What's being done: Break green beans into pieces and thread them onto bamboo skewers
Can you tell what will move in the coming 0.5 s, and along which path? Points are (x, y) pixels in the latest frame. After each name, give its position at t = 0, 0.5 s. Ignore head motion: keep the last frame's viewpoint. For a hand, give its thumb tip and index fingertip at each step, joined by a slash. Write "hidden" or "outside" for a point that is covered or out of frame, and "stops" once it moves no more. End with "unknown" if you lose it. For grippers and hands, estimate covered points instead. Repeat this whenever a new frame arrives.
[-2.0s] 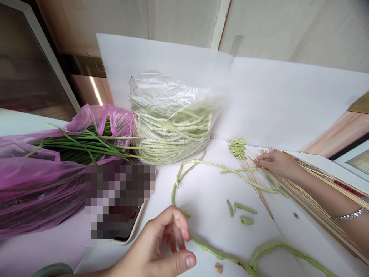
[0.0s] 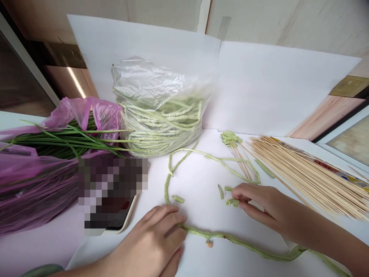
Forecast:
thick curved long green bean: (277, 224) (272, 206)
right hand: (239, 203)/(239, 208) (247, 199)/(236, 196)

